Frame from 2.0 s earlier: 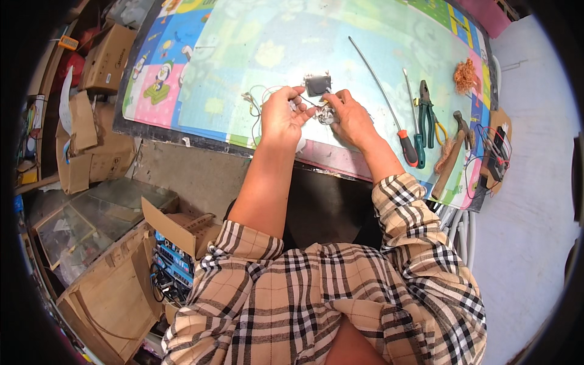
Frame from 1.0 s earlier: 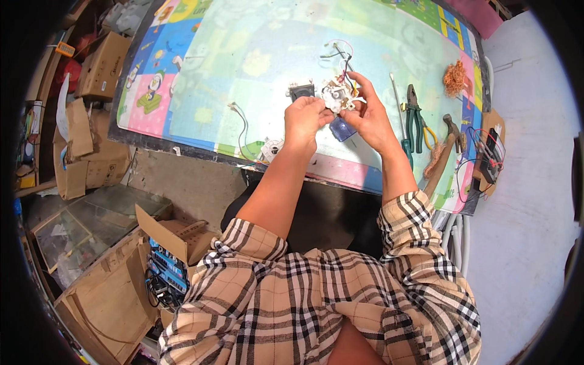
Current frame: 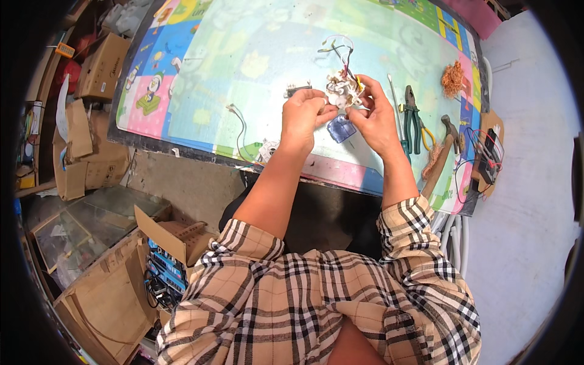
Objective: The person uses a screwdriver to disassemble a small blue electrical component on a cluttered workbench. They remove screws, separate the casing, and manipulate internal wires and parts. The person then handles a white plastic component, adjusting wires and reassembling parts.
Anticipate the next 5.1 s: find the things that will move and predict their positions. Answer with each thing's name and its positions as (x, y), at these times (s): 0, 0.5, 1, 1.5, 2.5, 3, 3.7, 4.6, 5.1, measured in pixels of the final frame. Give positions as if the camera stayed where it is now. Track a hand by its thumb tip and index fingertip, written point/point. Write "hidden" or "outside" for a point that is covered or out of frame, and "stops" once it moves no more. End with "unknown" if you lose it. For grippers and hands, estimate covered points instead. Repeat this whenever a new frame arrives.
white plastic timer housing: (343, 90) (347, 88) (347, 87) (353, 84) (349, 82) (339, 90) (342, 97) (353, 95) (352, 95)
colored wire harness with metal contacts: (345, 55) (350, 53) (349, 48) (357, 41) (359, 44) (352, 58) (371, 66) (370, 70) (364, 83)
left hand: (324, 100)/(324, 95) (330, 100)/(328, 99) (330, 99)/(330, 96) (335, 97)/(335, 94) (335, 92)/(337, 96) (333, 100)/(328, 102) (329, 107)/(323, 107) (317, 89)/(322, 92) (332, 97)/(334, 96)
right hand: (348, 111)/(355, 79) (349, 106)/(362, 77) (349, 106)/(362, 76) (356, 101)/(373, 74) (353, 103)/(369, 75) (340, 114)/(349, 76) (343, 121)/(347, 84) (349, 115)/(357, 81) (345, 113)/(351, 90)

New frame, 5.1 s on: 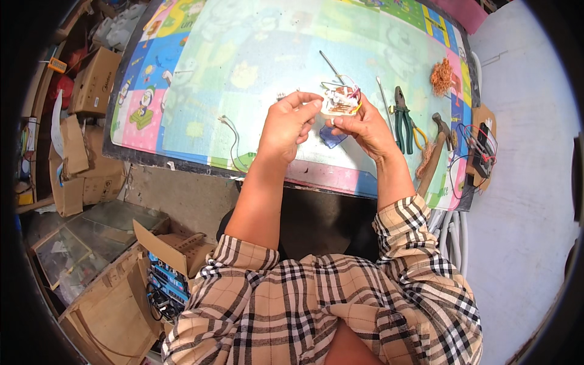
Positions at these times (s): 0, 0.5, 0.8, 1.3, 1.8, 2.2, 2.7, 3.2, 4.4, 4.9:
white plastic timer housing: (340, 100) (332, 113) (332, 109) (328, 119) (332, 115) (331, 127) (335, 119) (339, 118) (341, 106) (335, 106)
colored wire harness with metal contacts: (352, 88) (346, 93) (343, 86) (331, 85) (335, 82) (311, 85) (319, 81) (321, 84) (334, 70) (326, 78)
left hand: (321, 104)/(322, 102) (317, 101)/(316, 103) (300, 93)/(302, 97) (297, 88)/(295, 94) (299, 88)/(300, 95) (265, 80)/(269, 86) (279, 84)/(281, 88) (287, 85)/(292, 87) (327, 123)/(324, 117) (327, 120)/(317, 115)
right hand: (334, 119)/(339, 95) (329, 128)/(331, 98) (333, 129)/(338, 95) (332, 135)/(330, 100) (344, 132)/(331, 97) (349, 146)/(328, 102) (354, 134)/(336, 101) (357, 134)/(332, 97) (343, 127)/(345, 84) (339, 128)/(341, 84)

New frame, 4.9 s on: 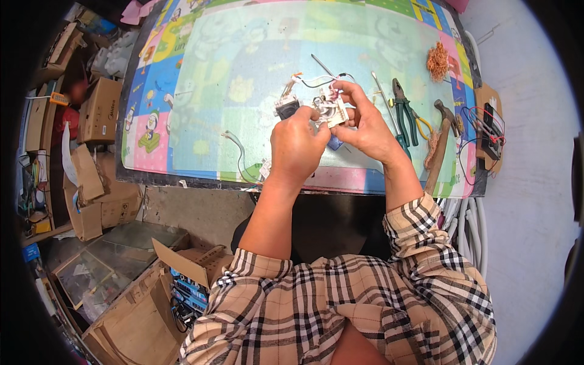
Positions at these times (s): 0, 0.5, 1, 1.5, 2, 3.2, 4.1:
white plastic timer housing: (330, 109) (342, 100) (335, 106) (329, 107) (329, 107) (336, 109) (329, 113)
colored wire harness with metal contacts: (317, 83) (332, 68) (327, 70) (314, 80) (316, 80) (320, 76) (308, 90)
bunch of small white plastic gears: hidden (288, 133) (290, 128) (293, 123) (295, 119) (284, 130) hidden
left hand: (325, 124)/(315, 120) (291, 105)/(303, 105) (309, 107)/(313, 110) (321, 114)/(313, 110) (314, 110)/(311, 108) (285, 99)/(292, 101) (320, 114)/(314, 113)
right hand: (336, 130)/(333, 87) (345, 121)/(347, 78) (338, 125)/(339, 84) (329, 131)/(330, 87) (330, 129)/(334, 85) (335, 124)/(339, 86) (324, 129)/(329, 93)

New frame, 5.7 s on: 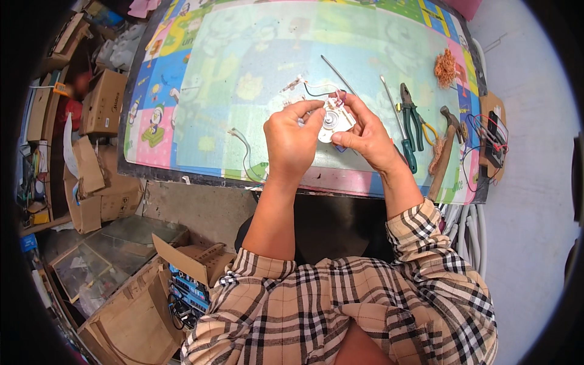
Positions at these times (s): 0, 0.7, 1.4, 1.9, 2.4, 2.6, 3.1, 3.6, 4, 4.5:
white plastic timer housing: (335, 120) (339, 114) (363, 102) (353, 108) (352, 112) (352, 113) (351, 114) (352, 117) (352, 121) (353, 122)
colored wire harness with metal contacts: (316, 89) (307, 94) (292, 88) (318, 86) (313, 89) stops
left hand: (320, 111)/(319, 105) (316, 109)/(312, 98) (284, 94)/(287, 100) (309, 93)/(308, 89) (333, 115)/(335, 103) (332, 116)/(334, 103) (332, 115)/(335, 102) (332, 118)/(336, 108) (333, 120)/(337, 109) (338, 126)/(339, 117)
right hand: (333, 137)/(334, 96) (339, 134)/(343, 96) (362, 119)/(367, 81) (352, 125)/(356, 86) (354, 127)/(351, 90) (354, 127)/(350, 90) (355, 128)/(347, 91) (357, 129)/(347, 94) (359, 128)/(346, 107) (360, 122)/(346, 107)

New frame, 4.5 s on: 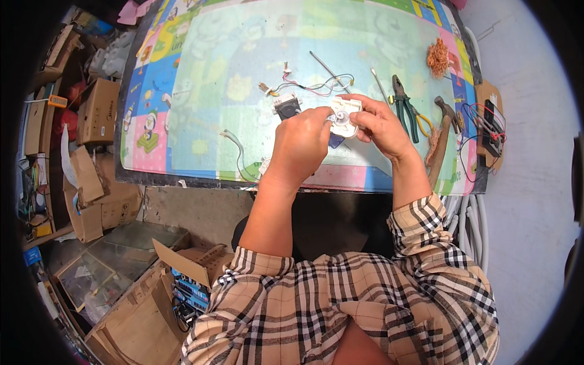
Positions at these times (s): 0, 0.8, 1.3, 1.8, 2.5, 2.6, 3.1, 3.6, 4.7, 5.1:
white plastic timer housing: (344, 117) (342, 116) (362, 99) (350, 101) (335, 104) (334, 104) (339, 104) (349, 94) (346, 107) (332, 125)
bunch of small white plastic gears: hidden (294, 130) hidden hidden hidden hidden hidden (282, 117) (229, 102) (232, 87)
left hand: (329, 122)/(330, 112) (305, 102)/(318, 101) (319, 112)/(323, 113) (315, 101)/(318, 103) (328, 114)/(327, 98) (328, 114)/(327, 98) (314, 105)/(320, 104) (268, 97)/(286, 93) (218, 97)/(224, 95) (206, 81)/(218, 86)
right hand: (352, 117)/(337, 102) (355, 113)/(339, 101) (373, 99)/(359, 87) (360, 107)/(352, 86) (342, 117)/(339, 85) (340, 120)/(339, 85) (343, 121)/(344, 85) (352, 110)/(353, 80) (350, 123)/(352, 93) (340, 138)/(338, 108)

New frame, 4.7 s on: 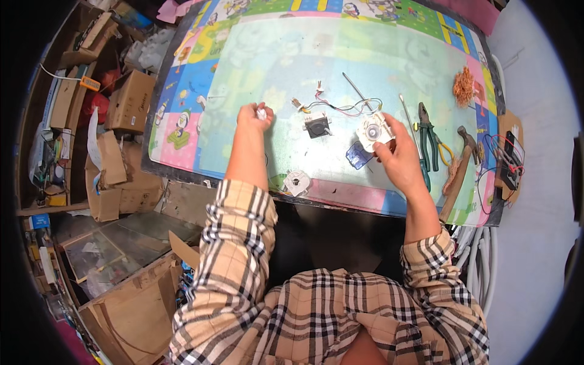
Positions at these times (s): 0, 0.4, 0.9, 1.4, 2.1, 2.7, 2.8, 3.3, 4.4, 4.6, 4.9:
white plastic timer housing: (374, 131) (359, 148) (329, 139) (318, 134) (287, 121) (290, 121) (291, 121) (292, 121) (291, 125) (294, 125) (297, 128)
bunch of small white plastic gears: (262, 113) (267, 98) stops
green-handled screwdriver: (417, 146) (417, 146) (417, 146) (412, 125) (420, 140) (355, 178) (356, 178) (355, 179) (360, 178) (355, 182) (358, 179)
left hand: (251, 106)/(258, 105) (241, 90)/(253, 96) (314, 116)/(334, 120) (302, 121)/(326, 114) (266, 110)/(294, 104) (270, 107)/(284, 97) (270, 106)/(285, 96) (273, 105)/(289, 98) (274, 109)/(286, 106) (276, 107)/(289, 105) (282, 107)/(294, 106)
right hand: (376, 147)/(381, 118) (365, 160)/(366, 131) (334, 151)/(343, 126) (408, 151)/(411, 149) (438, 167)/(442, 162) (403, 220)/(405, 195) (404, 220)/(404, 195) (404, 221)/(404, 195) (403, 225)/(402, 199) (400, 225)/(400, 198) (411, 223)/(409, 194)

